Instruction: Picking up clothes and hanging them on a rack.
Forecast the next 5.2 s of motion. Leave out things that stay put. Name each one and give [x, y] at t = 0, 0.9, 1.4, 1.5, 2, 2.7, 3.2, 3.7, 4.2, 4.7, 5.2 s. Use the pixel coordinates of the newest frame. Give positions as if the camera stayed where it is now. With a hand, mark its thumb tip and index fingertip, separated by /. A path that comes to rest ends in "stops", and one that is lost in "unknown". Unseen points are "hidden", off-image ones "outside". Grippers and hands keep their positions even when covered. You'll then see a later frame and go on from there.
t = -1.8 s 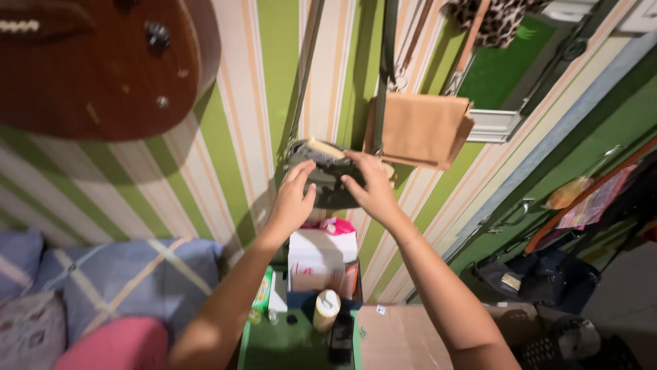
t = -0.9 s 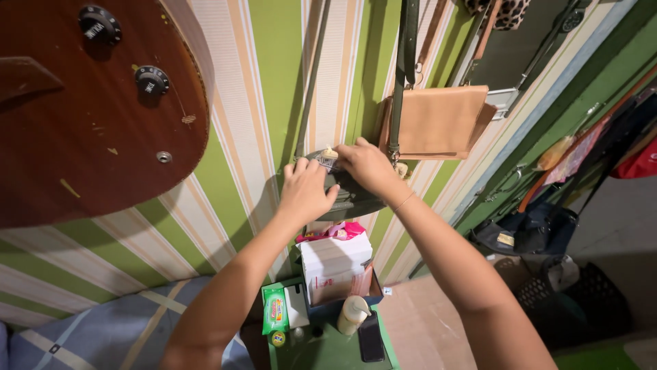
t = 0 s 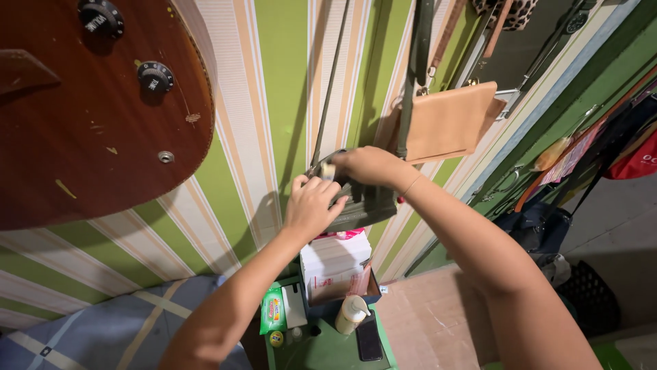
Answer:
olive green crossbody bag: [354, 200] [355, 194] [347, 191] [343, 187] [324, 186] [336, 187] [328, 185] [326, 179] stops
left hand: [346, 198]/[335, 194] [345, 202]/[339, 199] [331, 183]/[327, 177] [323, 179]/[326, 163] [367, 168]/[362, 159] [317, 166]/[313, 165] [286, 183]/[285, 178] [357, 236]/[366, 232] [467, 294]/[477, 289] [473, 327]/[478, 308] [434, 292]/[435, 277]
right hand: [343, 172]/[340, 167] [349, 159]/[352, 152] [358, 170]/[345, 158] [381, 158]/[373, 149] [380, 178]/[374, 149] [368, 182]/[377, 156] [366, 188]/[376, 159] [425, 245]/[436, 217] [532, 297]/[537, 270] [533, 305]/[528, 279] [458, 268]/[455, 250]

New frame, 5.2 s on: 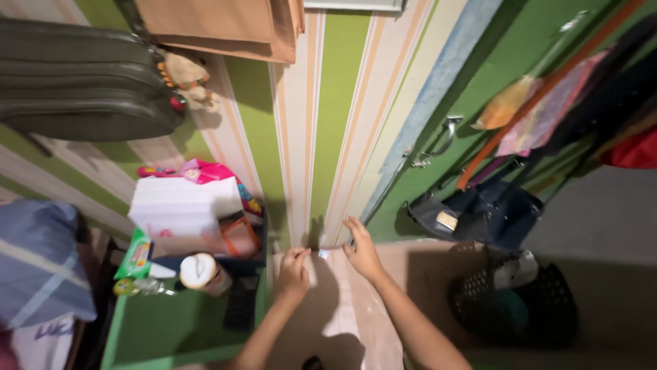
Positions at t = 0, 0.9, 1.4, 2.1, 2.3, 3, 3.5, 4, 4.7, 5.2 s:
coiled pale green cord: [305, 272] [305, 272] [309, 260] [315, 239] [313, 224] [243, 205] [192, 190] [193, 186] [171, 183] [171, 183]
left hand: [302, 268]/[308, 250] [308, 261]/[304, 254] [313, 273]/[314, 265] [316, 236]/[313, 231] [311, 223]/[307, 217] [237, 225]/[217, 199] [156, 215]/[136, 196] [154, 197]/[141, 174] [177, 213]/[184, 205] [279, 234]/[285, 228]
right hand: [343, 244]/[345, 221] [322, 229]/[317, 216] [319, 226]/[311, 215] [314, 228]/[309, 217] [310, 223]/[303, 209] [246, 207]/[236, 192] [176, 189]/[178, 177] [177, 189]/[179, 172] [232, 200]/[237, 185] [317, 221]/[323, 208]

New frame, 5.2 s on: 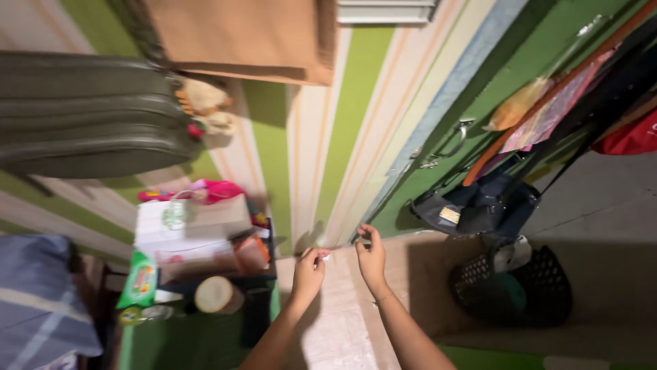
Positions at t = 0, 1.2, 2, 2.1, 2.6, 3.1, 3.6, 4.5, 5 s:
small photo card with a dark back: [326, 257] [326, 257] [347, 258] [347, 268] [386, 265] [435, 207] [493, 164] outside hidden
left hand: [321, 259]/[327, 252] [337, 259]/[337, 253] [338, 261]/[341, 252] [341, 269]/[341, 262] [381, 273]/[382, 269] [410, 221]/[403, 233] [438, 175]/[434, 163] [428, 93]/[424, 100] [435, 8]/outside
right hand: [358, 240]/[363, 225] [360, 252]/[361, 234] [369, 280]/[367, 270] [370, 280]/[368, 270] [383, 268]/[387, 253] [431, 205]/[430, 205] [467, 170]/[464, 166] [495, 80]/[494, 57] outside

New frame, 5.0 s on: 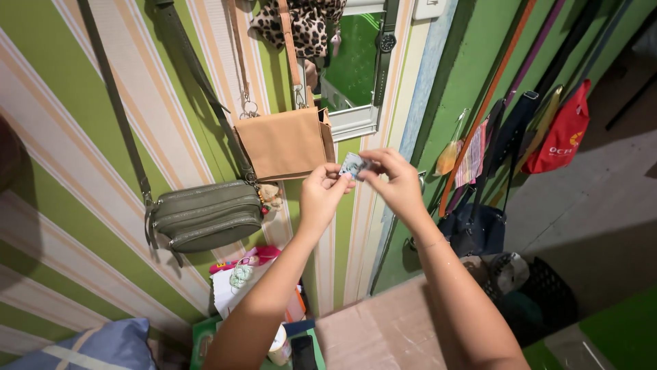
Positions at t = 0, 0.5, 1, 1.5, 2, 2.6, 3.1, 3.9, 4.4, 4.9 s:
small photo card with a dark back: [354, 165] [357, 120] [319, 93] [320, 100] [321, 99] [320, 104] [322, 104] [324, 103] [360, 320] [360, 320]
left hand: [348, 177]/[345, 169] [345, 151]/[339, 135] [324, 163]/[325, 151] [334, 167]/[338, 158] [337, 171]/[341, 162] [344, 175]/[349, 167] [344, 177]/[349, 170] [343, 178]/[348, 172] [347, 179]/[353, 173] [357, 237]/[355, 228]
right hand: [365, 171]/[363, 158] [358, 134]/[359, 106] [328, 105]/[325, 88] [331, 112]/[324, 92] [333, 113]/[326, 95] [331, 113]/[321, 96] [331, 114]/[331, 93] [330, 113]/[330, 103] [338, 123]/[339, 111] [359, 218]/[352, 225]

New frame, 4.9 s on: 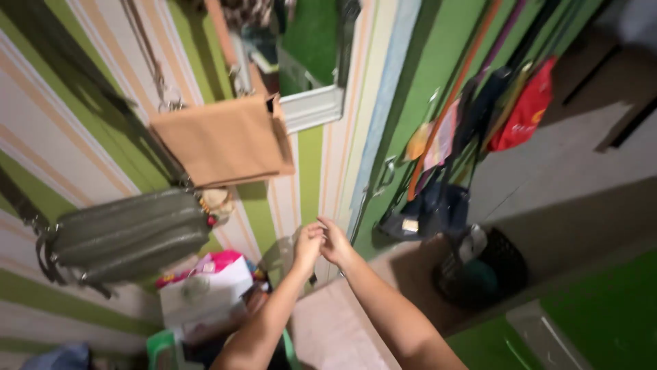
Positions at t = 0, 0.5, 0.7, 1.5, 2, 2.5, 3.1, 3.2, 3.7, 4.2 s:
small photo card with a dark back: [327, 303] [327, 303] [327, 303] [327, 303] [332, 304] [333, 304] [353, 308] [357, 299] [385, 270] [471, 241]
left hand: [318, 236]/[316, 226] [299, 276]/[301, 287] [313, 284]/[317, 295] [337, 300]/[335, 302] [330, 312]/[328, 306] [334, 308]/[331, 298] [353, 308]/[354, 310] [357, 299]/[359, 301] [385, 265]/[382, 266] [463, 245]/[469, 234]
right hand: [320, 214]/[313, 222] [353, 260]/[350, 260] [360, 268]/[355, 272] [364, 285]/[361, 284] [358, 297]/[356, 296] [362, 303]/[358, 301] [355, 303]/[352, 301] [357, 298]/[354, 295] [386, 268]/[387, 264] [487, 246]/[487, 236]

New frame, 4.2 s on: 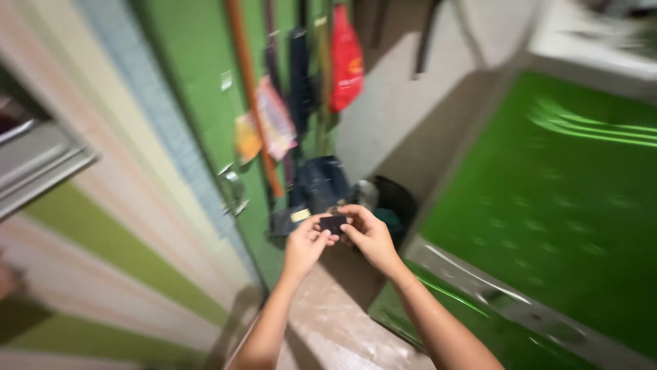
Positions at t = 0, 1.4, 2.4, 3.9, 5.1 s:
small photo card with a dark back: [332, 223] [613, 41] hidden hidden hidden
left hand: [328, 231]/[329, 216] [585, 46]/[596, 39] outside outside outside
right hand: [344, 223]/[341, 213] [640, 50]/[637, 46] outside outside outside

